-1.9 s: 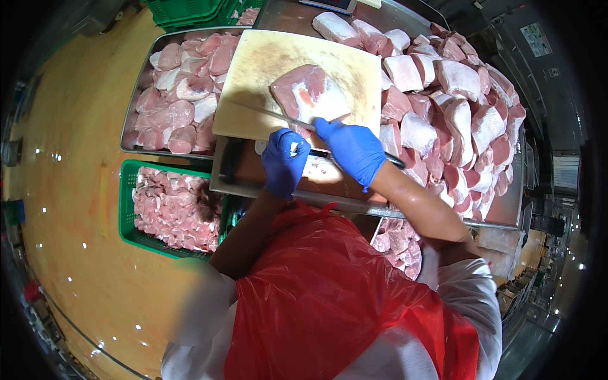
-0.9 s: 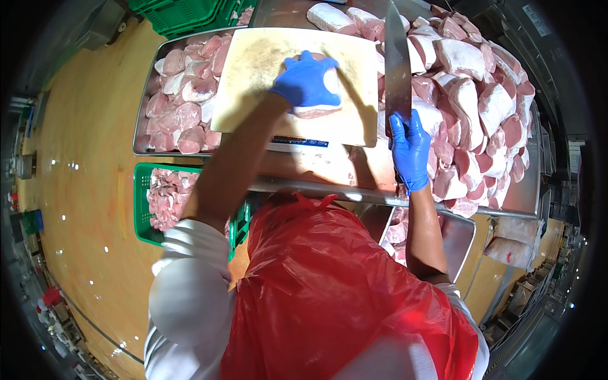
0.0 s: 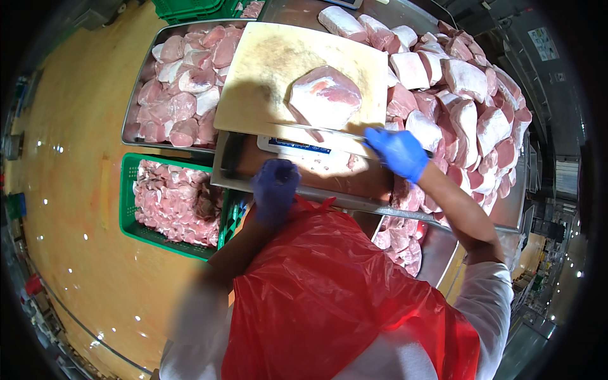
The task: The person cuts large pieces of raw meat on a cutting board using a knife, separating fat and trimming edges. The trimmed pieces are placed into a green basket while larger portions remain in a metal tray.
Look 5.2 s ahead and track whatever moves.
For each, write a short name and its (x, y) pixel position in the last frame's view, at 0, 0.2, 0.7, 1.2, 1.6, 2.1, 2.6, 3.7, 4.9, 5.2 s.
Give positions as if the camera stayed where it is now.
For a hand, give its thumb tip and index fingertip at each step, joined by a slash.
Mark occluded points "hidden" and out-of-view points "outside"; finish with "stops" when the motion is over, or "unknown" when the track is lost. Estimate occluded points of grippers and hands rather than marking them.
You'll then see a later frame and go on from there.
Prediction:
large black-handled knife: (351, 137) (399, 147) (316, 127) (417, 130) (318, 80) (399, 100) (418, 256) (447, 201) (427, 125) (375, 113)
wedge-shaped pork piece: (325, 98) (325, 98) (324, 95) (325, 100) (281, 75) hidden hidden hidden hidden hidden
pork loin piece with thin fat: (424, 130) (424, 130) (424, 130) (424, 130) (424, 130) (422, 129) (421, 127) (409, 135) (328, 95) (331, 98)
left hand: (295, 169)/(290, 168) (297, 164)/(293, 156) (324, 156)/(324, 144) (214, 192)/(207, 182) (181, 187)/(175, 173) (292, 144)/(296, 128) (414, 162)/(426, 133) (413, 135)/(406, 111) (232, 101)/(234, 92) (321, 72)/(311, 67)
right hand: (372, 146)/(372, 138) (416, 155)/(418, 150) (343, 140)/(340, 131) (415, 151)/(411, 141) (315, 65)/(309, 60) (394, 121)/(391, 117) (407, 261)/(406, 258) (438, 209)/(434, 208) (410, 146)/(406, 143) (365, 129)/(366, 120)

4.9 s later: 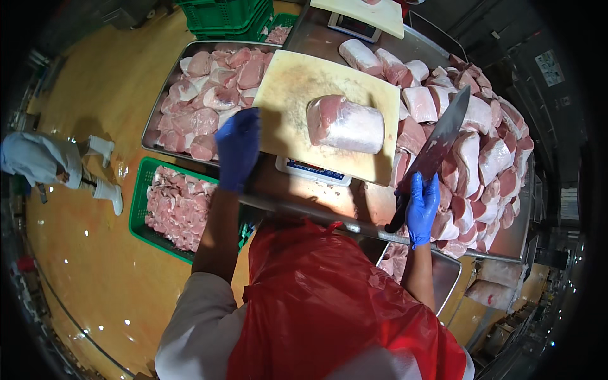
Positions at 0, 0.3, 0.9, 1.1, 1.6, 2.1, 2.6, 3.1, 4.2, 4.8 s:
large black-handled knife: (432, 155) (387, 143) (377, 120) (387, 92) (356, 126) (338, 188) (329, 159) (311, 110) (412, 160) (394, 183)
pork loin piece with thin fat: (346, 124) (347, 127) (335, 123) (330, 108) (329, 106) (330, 106) (325, 108) (329, 104) (329, 110) (340, 130)
left hand: (259, 121)/(261, 114) (340, 103)/(331, 97) (317, 115)/(329, 105) (303, 131)/(307, 120) (326, 126)/(329, 120) (317, 124)/(315, 124) (277, 124)/(277, 123) (292, 127)/(289, 126) (340, 103)/(316, 74) (302, 156)/(310, 142)
right hand: (416, 173)/(412, 171) (377, 157)/(377, 149) (373, 117)/(369, 109) (381, 94)/(377, 88) (349, 131)/(346, 130) (337, 203)/(343, 206) (340, 183)/(346, 176) (332, 139)/(333, 126) (401, 189)/(406, 181) (391, 208)/(393, 208)

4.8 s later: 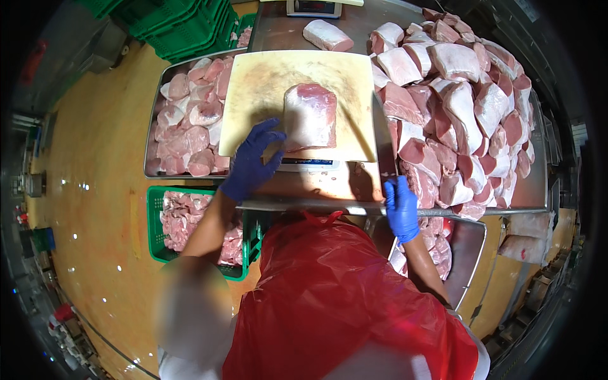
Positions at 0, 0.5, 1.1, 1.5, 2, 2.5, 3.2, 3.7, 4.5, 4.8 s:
large black-handled knife: (386, 157) (295, 130) (291, 141) (391, 141) (388, 158) (278, 109) (366, 133) (362, 154) (402, 107) (398, 103)
pork loin piece with thin fat: (311, 117) (312, 114) (314, 116) (314, 116) (323, 112) (318, 104) (317, 112) (319, 112) (317, 111) (323, 109)
left hand: (280, 151)/(282, 137) (293, 151)/(287, 147) (282, 178)/(272, 172) (233, 156)/(226, 140) (307, 124)/(316, 86) (299, 141)/(296, 143) (319, 152)/(318, 147) (268, 178)/(264, 176) (267, 127)/(265, 126) (285, 124)/(281, 123)
right hand: (387, 184)/(390, 183) (311, 155)/(315, 150) (315, 160)/(314, 149) (386, 171)/(390, 167) (388, 181)/(392, 178) (297, 127)/(299, 115) (381, 160)/(385, 153) (383, 164)/(376, 151) (394, 118)/(404, 109) (390, 110)/(396, 99)

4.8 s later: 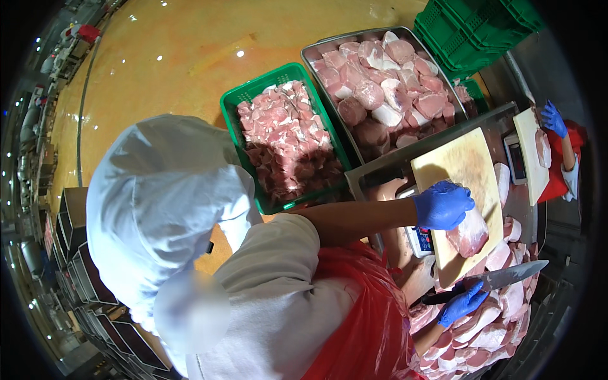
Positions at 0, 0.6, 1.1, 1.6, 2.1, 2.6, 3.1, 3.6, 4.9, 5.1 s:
large black-handled knife: (486, 282) (482, 288) (481, 285) (480, 284) (475, 284) (479, 249) (463, 244) (417, 274) (464, 306) (484, 307)
left hand: (461, 216)/(460, 212) (462, 217)/(462, 212) (464, 216)/(463, 209) (465, 215)/(464, 209) (464, 213)/(462, 207) (465, 203)/(473, 198) (452, 217)/(467, 213) (435, 185)/(441, 182) (326, 135)/(333, 120) (455, 166)/(467, 149)
right hand: (482, 281)/(487, 278) (478, 287)/(473, 285) (476, 284)/(477, 282) (476, 283)/(479, 283) (473, 283)/(476, 282) (473, 250)/(471, 245) (450, 255)/(450, 256) (409, 296)/(411, 295) (449, 313)/(451, 313) (470, 310)/(473, 307)

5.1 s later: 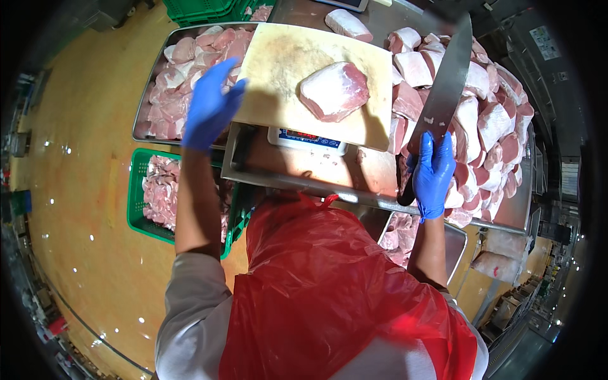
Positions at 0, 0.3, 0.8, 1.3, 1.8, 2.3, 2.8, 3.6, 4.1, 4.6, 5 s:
large black-handled knife: (436, 119) (436, 119) (431, 142) (408, 131) (443, 185) (433, 221) (439, 194) (401, 125) (381, 115) (337, 84) (390, 70)
pork loin piece with thin fat: (334, 91) (331, 86) (265, 66) hidden hidden hidden hidden hidden hidden hidden hidden
pork loin piece with thick white fat cap: hidden hidden hidden hidden (393, 129) (367, 122) (367, 84) (316, 77) stops
left hand: (243, 81)/(237, 58) (352, 98)/(333, 49) (273, 64)/(274, 42) (315, 50)/(323, 40) (400, 178)/(406, 160) (381, 130)/(380, 121) (363, 74)/(359, 73) (314, 94)/(328, 73) (323, 110)/(322, 92) (316, 108)/(314, 99) (233, 113)/(230, 105)
right hand: (424, 137)/(427, 130) (422, 144)/(429, 138) (424, 159)/(428, 149) (402, 153)/(401, 147) (431, 198)/(433, 198) (422, 234)/(422, 234) (432, 206)/(431, 206) (396, 147)/(397, 146) (381, 141)/(382, 138) (350, 99)/(357, 98) (389, 94)/(393, 92)

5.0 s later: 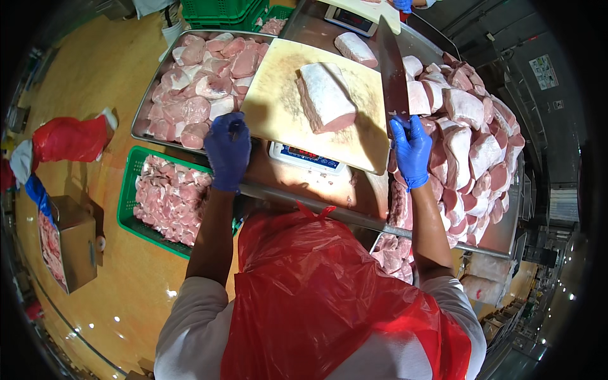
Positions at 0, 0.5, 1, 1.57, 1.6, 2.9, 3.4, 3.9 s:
large black-handled knife: (396, 100) (326, 105) (405, 147) (320, 114) (316, 114) (398, 156) (354, 116) (370, 83)
left hand: (244, 123)/(242, 115) (318, 138)/(317, 132) (295, 143)/(293, 141) (315, 146)/(317, 138) (315, 146)/(317, 138) (202, 184)/(195, 174) (321, 73)/(317, 63) (286, 144)/(279, 137)
right hand: (393, 123)/(397, 121) (339, 122)/(346, 117) (417, 156)/(422, 152) (333, 127)/(337, 123) (335, 128)/(337, 123) (408, 171)/(408, 166) (349, 113)/(345, 108) (368, 98)/(365, 101)

